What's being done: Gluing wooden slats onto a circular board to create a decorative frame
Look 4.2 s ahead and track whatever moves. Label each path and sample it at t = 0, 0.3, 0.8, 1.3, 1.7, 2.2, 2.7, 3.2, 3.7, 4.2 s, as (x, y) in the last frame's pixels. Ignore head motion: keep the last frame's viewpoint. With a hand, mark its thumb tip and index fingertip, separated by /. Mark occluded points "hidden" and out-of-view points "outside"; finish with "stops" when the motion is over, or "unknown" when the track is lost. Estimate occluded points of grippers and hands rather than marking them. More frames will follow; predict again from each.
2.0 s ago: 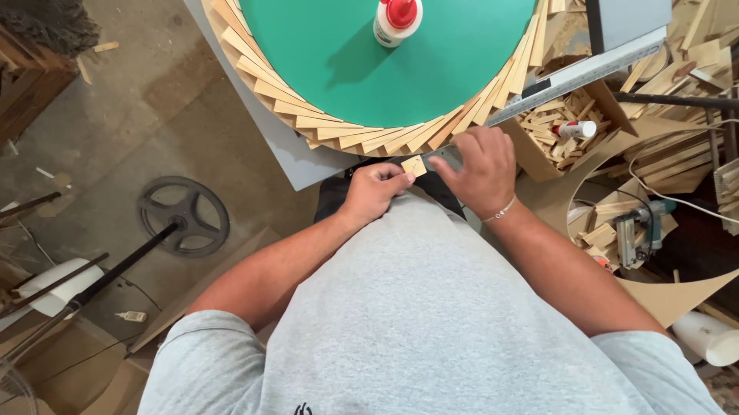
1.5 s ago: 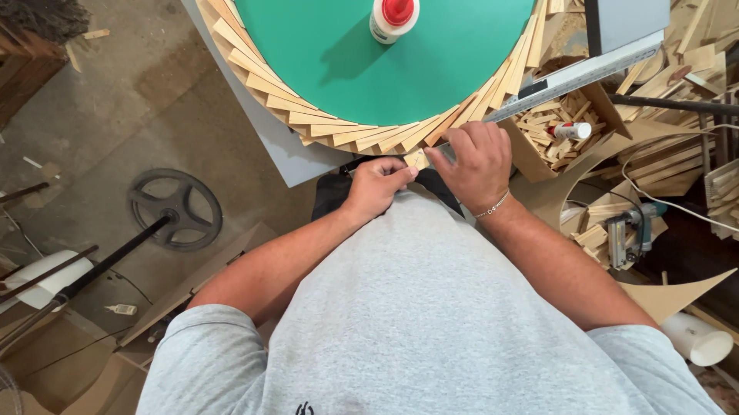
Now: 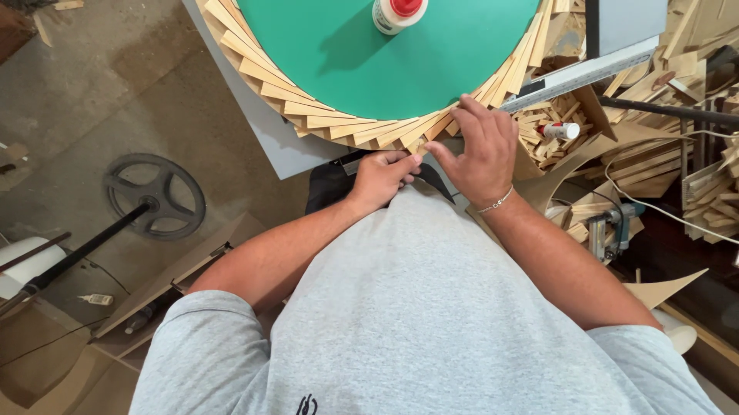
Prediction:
round green board with wooden slat rim: (383, 41) (383, 41) (383, 41) (383, 41) (383, 41) (383, 41) (383, 41) outside outside outside
left hand: (418, 157)/(416, 163) (418, 158)/(417, 164) (418, 157)/(418, 163) (419, 156)/(419, 162) (418, 155)/(418, 161) (419, 155)/(419, 160) (408, 164)/(406, 162) (233, 118)/(242, 105) (215, 77)/(259, 73) outside
right hand: (421, 142)/(453, 110) (440, 136)/(475, 106) (430, 133)/(475, 94) (430, 135)/(474, 92) (429, 134)/(471, 93) (427, 131)/(472, 94) (447, 124)/(495, 80) outside outside outside

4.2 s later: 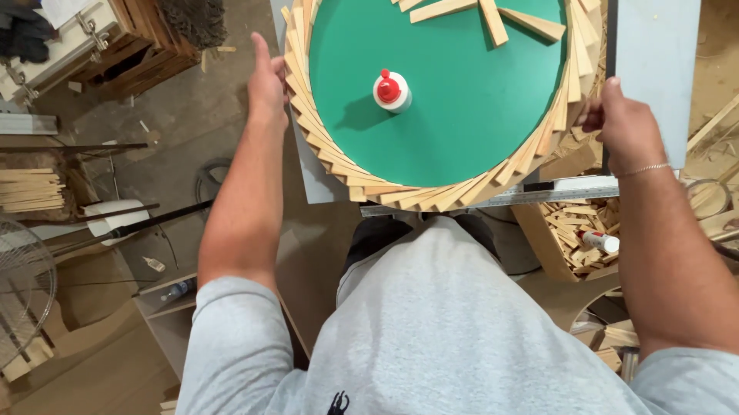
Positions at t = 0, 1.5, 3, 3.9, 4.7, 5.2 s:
round green board with wooden slat rim: (438, 78) (367, 111) stops
left hand: (257, 38)/(301, 59) (355, 221)/(363, 192) (359, 197)/(362, 200) stops
right hand: (611, 79)/(578, 116) (378, 232)/(381, 207) (377, 216)/(379, 197) (369, 190)/(371, 185) (378, 202)/(382, 201) (383, 204)/(381, 191)

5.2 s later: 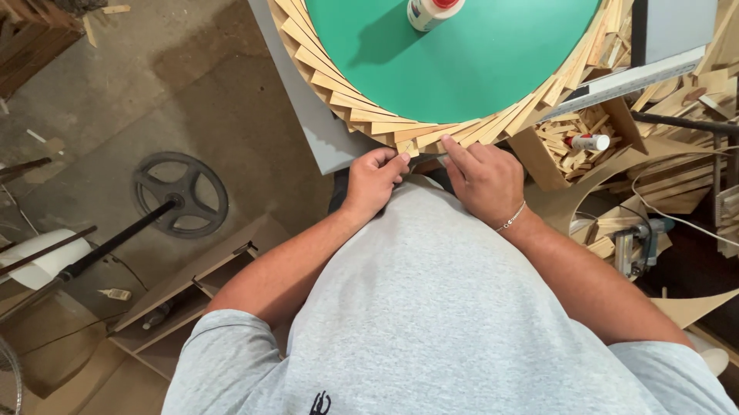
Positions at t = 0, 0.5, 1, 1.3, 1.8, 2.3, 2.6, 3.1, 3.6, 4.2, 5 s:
small square wooden spacer block: (408, 149) (408, 149) (408, 149) (408, 149) (408, 150) (408, 150) (408, 150) (408, 149) (406, 149) (404, 162) (429, 152)
left hand: (406, 156)/(406, 160) (406, 156)/(406, 162) (407, 158)/(406, 162) (407, 158)/(406, 163) (406, 157)/(407, 163) (410, 159)/(406, 165) (408, 158)/(406, 164) (408, 156)/(406, 164) (408, 156)/(406, 164) (401, 169)/(401, 175) (426, 161)/(429, 170)
right hand: (450, 158)/(446, 143) (450, 157)/(444, 143) (450, 157)/(444, 141) (451, 158)/(442, 143) (455, 148)/(463, 129) (481, 125)/(487, 120) (479, 125)/(484, 120) (436, 164)/(432, 146) (437, 157)/(431, 144) (457, 177)/(456, 161) (458, 164)/(458, 147)

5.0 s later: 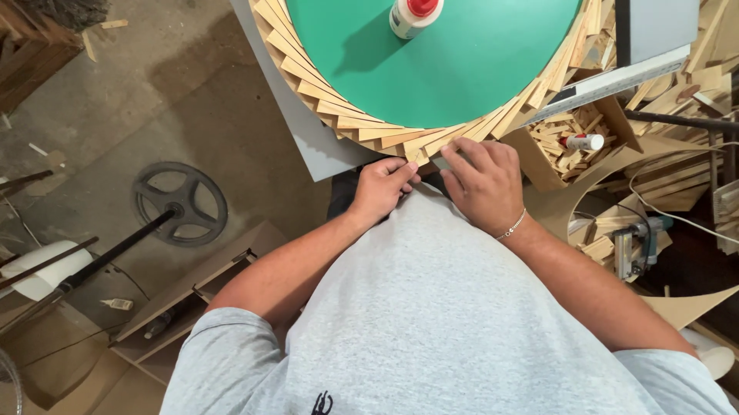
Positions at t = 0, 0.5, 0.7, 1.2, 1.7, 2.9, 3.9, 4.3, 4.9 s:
small square wooden spacer block: (417, 157) (418, 157) (418, 157) (419, 157) (419, 156) (418, 156) (440, 156) stops
left hand: (415, 165)/(418, 174) (415, 165)/(418, 174) (416, 166)/(418, 173) (416, 165)/(417, 169) (415, 165)/(416, 170) (415, 163)/(416, 170) (436, 165)/(437, 169) stops
right hand: (445, 167)/(443, 151) (446, 167)/(446, 147) (444, 162)/(451, 142) (438, 146)/(442, 148) (464, 151)/(466, 141) (445, 159)/(438, 145) (458, 173)/(457, 156) (462, 164)/(462, 143) (467, 161)/(462, 139)

